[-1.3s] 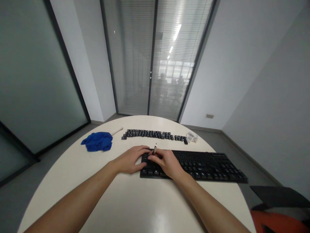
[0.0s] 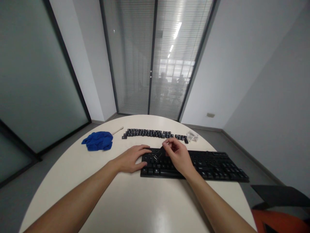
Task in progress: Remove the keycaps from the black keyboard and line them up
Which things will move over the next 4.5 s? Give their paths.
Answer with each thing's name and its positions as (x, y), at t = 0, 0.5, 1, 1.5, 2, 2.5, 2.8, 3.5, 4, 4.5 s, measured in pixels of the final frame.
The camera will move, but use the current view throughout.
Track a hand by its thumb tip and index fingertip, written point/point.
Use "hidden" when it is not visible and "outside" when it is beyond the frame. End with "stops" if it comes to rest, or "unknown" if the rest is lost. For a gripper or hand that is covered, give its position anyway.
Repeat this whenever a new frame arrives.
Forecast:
left hand: (146, 164)/(153, 152) (146, 164)/(153, 153) (146, 164)/(153, 153) (146, 164)/(153, 153) (146, 164)/(153, 153) (145, 164)/(153, 152) (150, 162)/(155, 154) (153, 162)/(157, 159) (153, 159)/(156, 156) (153, 158)/(155, 155)
right hand: (164, 143)/(164, 145) (164, 143)/(164, 147) (163, 145)/(161, 152) (159, 148)/(158, 155) (153, 155)/(152, 158) (159, 149)/(157, 154) (158, 150)/(158, 153) (163, 144)/(161, 149) stops

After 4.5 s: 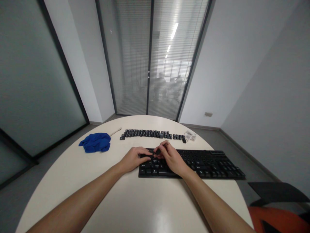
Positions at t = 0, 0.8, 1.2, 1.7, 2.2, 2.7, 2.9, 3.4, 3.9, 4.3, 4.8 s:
black keycap: (151, 157) (134, 144) (130, 141) (127, 139) (127, 139) hidden hidden hidden hidden (125, 138) (125, 138)
left hand: (151, 159)/(153, 156) (135, 145)/(136, 143) (129, 143)/(131, 141) (126, 140)/(128, 139) (128, 140)/(130, 139) (127, 140)/(130, 141) (127, 140)/(130, 141) (126, 139)/(128, 140) (127, 139)/(130, 139) (147, 159)/(151, 149) (149, 170)/(156, 156)

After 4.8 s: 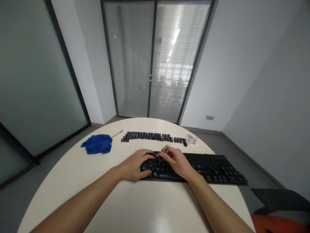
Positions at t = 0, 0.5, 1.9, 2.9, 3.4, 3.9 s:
thin metal keycap prying tool: (164, 152) (165, 152) (164, 152) (157, 153) (161, 153) (162, 153)
left hand: (150, 173)/(157, 159) (150, 172)/(156, 161) (149, 172)/(156, 161) (149, 173)/(155, 162) (154, 167)/(157, 163) (154, 166)/(156, 163)
right hand: (160, 152)/(160, 157) (165, 147)/(162, 151) (163, 148)/(160, 154) (155, 154)/(154, 160) (160, 151)/(158, 156) (162, 149)/(159, 153)

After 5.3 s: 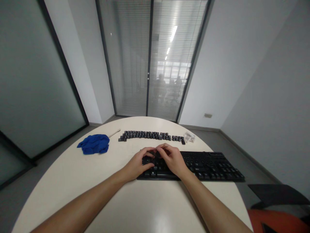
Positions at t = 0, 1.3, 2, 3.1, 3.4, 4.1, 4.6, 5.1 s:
thin metal keycap prying tool: (159, 151) (162, 154) (161, 156) (162, 156) (162, 156) (161, 158) (161, 158) (167, 149)
black keycap: (154, 153) (153, 154) (153, 156) (129, 142) stops
left hand: (153, 165)/(155, 150) (151, 157)/(151, 153) (152, 158)/(153, 154) (129, 143)/(131, 142) (127, 143)/(129, 141) (129, 142)/(129, 142) (128, 140)/(129, 139) (131, 142)/(133, 138)
right hand: (158, 148)/(156, 152) (155, 156)/(154, 155) (155, 159)/(154, 156) (157, 155)/(156, 159) (156, 156)/(155, 160) (155, 158)/(154, 162) (155, 158)/(155, 162) (162, 148)/(159, 156)

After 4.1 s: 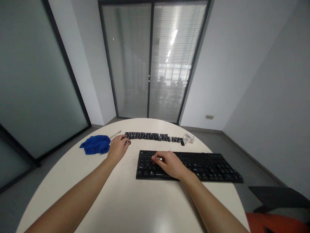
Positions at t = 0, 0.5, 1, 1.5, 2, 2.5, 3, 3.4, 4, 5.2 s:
thin metal keycap prying tool: (159, 159) (160, 159) (166, 149) (165, 152) (164, 152) (163, 154) (161, 153) (159, 150) (163, 152) (162, 150)
left hand: (129, 143)/(130, 142) (128, 140)/(129, 140) (131, 142)/(133, 139) (149, 164)/(154, 159) (150, 165)/(154, 164) (149, 164)/(153, 165) (150, 163)/(153, 157) (152, 161)/(154, 160) (148, 163)/(153, 158) (148, 163)/(153, 158)
right hand: (153, 158)/(153, 163) (154, 158)/(153, 162) (161, 148)/(158, 156) (166, 142)/(162, 151) (162, 143)/(160, 154) (160, 144)/(159, 155) (157, 147)/(162, 151) (160, 147)/(158, 148) (163, 147)/(162, 151) (160, 151)/(162, 154)

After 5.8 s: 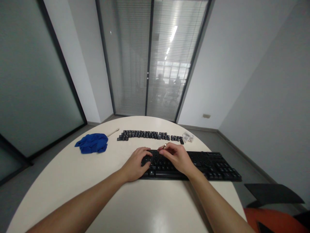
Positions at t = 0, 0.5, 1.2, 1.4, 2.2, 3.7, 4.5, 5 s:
thin metal keycap prying tool: (163, 149) (158, 153) (161, 147) (161, 147) (162, 148) (161, 151) (164, 151) (161, 153)
right hand: (160, 151)/(161, 153) (155, 157)/(155, 157) (158, 151)/(157, 151) (159, 150)/(158, 150) (160, 149)/(159, 150) (158, 153)/(158, 154) (165, 146)/(164, 149) (164, 146)/(163, 148)

